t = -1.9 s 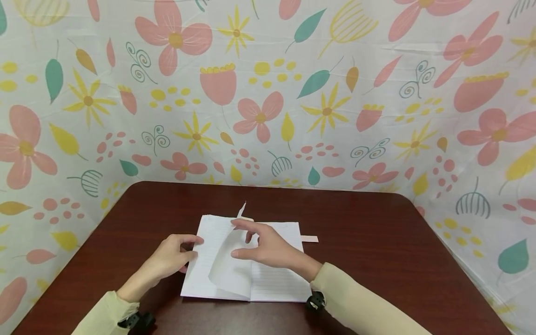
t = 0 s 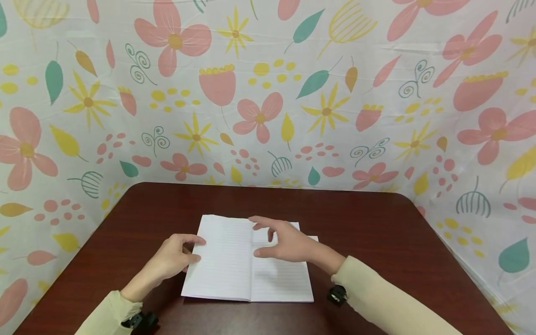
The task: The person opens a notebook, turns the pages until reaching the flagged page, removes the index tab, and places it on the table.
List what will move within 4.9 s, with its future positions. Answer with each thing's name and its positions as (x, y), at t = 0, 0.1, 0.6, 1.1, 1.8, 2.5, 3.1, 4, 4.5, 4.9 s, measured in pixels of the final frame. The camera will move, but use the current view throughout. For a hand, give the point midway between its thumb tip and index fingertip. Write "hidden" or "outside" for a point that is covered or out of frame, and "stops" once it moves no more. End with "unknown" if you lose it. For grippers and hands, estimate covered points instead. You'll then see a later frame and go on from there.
white lined notebook page: (279, 262) (279, 262) (279, 262) (279, 262) (279, 262) (277, 260) (273, 258) (265, 257) (260, 257) (256, 254)
right hand: (259, 236) (269, 237) (300, 254) (310, 263) (308, 264) (305, 264) (297, 262) (282, 261) (279, 269) (270, 259)

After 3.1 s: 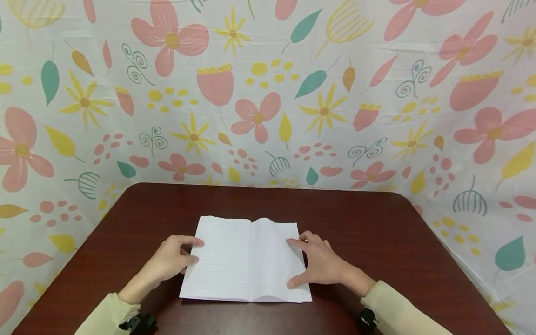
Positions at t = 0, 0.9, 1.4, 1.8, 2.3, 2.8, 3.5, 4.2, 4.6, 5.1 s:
white lined notebook page: (271, 258) (264, 257) (259, 257) (255, 254) (248, 252) (235, 252) (221, 257) stops
right hand: (295, 262) (281, 261) (278, 269) (269, 259) (261, 251) (246, 249) (221, 253) (229, 251) (255, 244) (291, 252)

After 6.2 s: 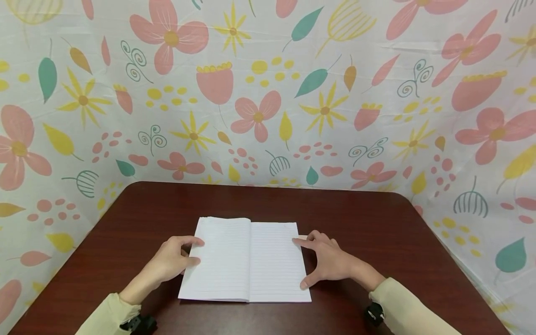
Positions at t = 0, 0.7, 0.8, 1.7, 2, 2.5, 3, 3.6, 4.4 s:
white lined notebook page: (276, 261) (277, 261) (277, 261) (277, 261) (276, 260) (277, 256) (273, 253) (262, 254) (227, 253)
right hand: (304, 261) (302, 259) (302, 258) (305, 261) (304, 258) (300, 256) (298, 247) (271, 246) (230, 254)

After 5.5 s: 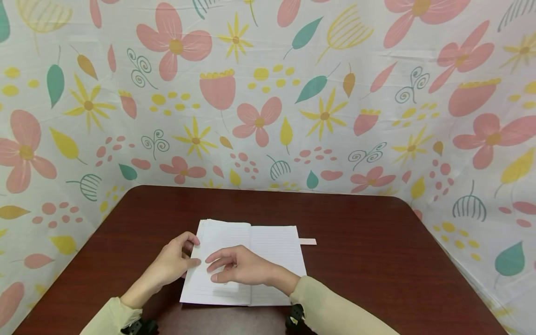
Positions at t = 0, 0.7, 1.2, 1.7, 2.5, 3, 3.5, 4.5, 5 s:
white lined notebook page: (277, 264) (277, 264) (277, 264) (277, 264) (277, 264) (276, 263) (275, 264) (267, 260) (264, 260)
right hand: (218, 271) (252, 259) (295, 261) (306, 269) (307, 272) (306, 265) (305, 265) (288, 262) (286, 272)

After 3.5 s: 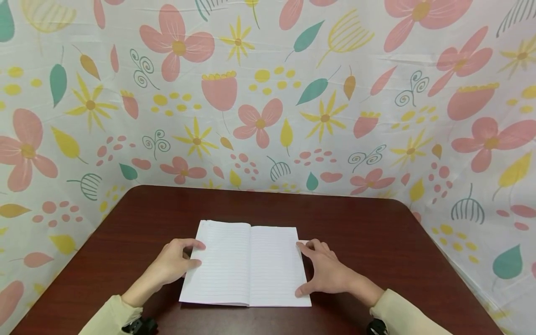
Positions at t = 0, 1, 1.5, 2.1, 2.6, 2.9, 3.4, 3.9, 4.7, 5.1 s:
white lined notebook page: (276, 264) (268, 261) (264, 261) (263, 254) (257, 253) (248, 255) (235, 255) (225, 258) (222, 262) (222, 262)
right hand: (304, 266) (288, 263) (286, 273) (278, 260) (271, 248) (260, 250) (238, 258) (223, 264) (223, 271) (253, 268)

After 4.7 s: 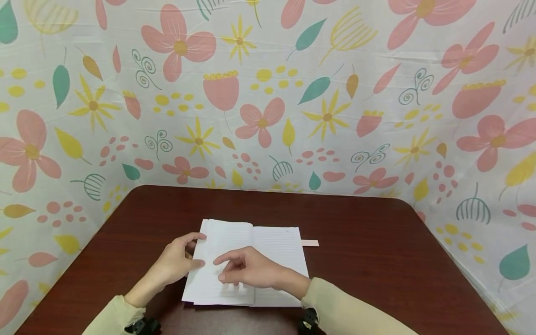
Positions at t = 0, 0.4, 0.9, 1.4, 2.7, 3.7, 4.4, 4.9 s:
white lined notebook page: (280, 265) (280, 265) (280, 265) (280, 265) (280, 266) (277, 260) (275, 253) (270, 251)
right hand: (226, 271) (255, 268) (293, 268) (310, 268) (308, 267) (304, 259) (296, 250) (284, 242)

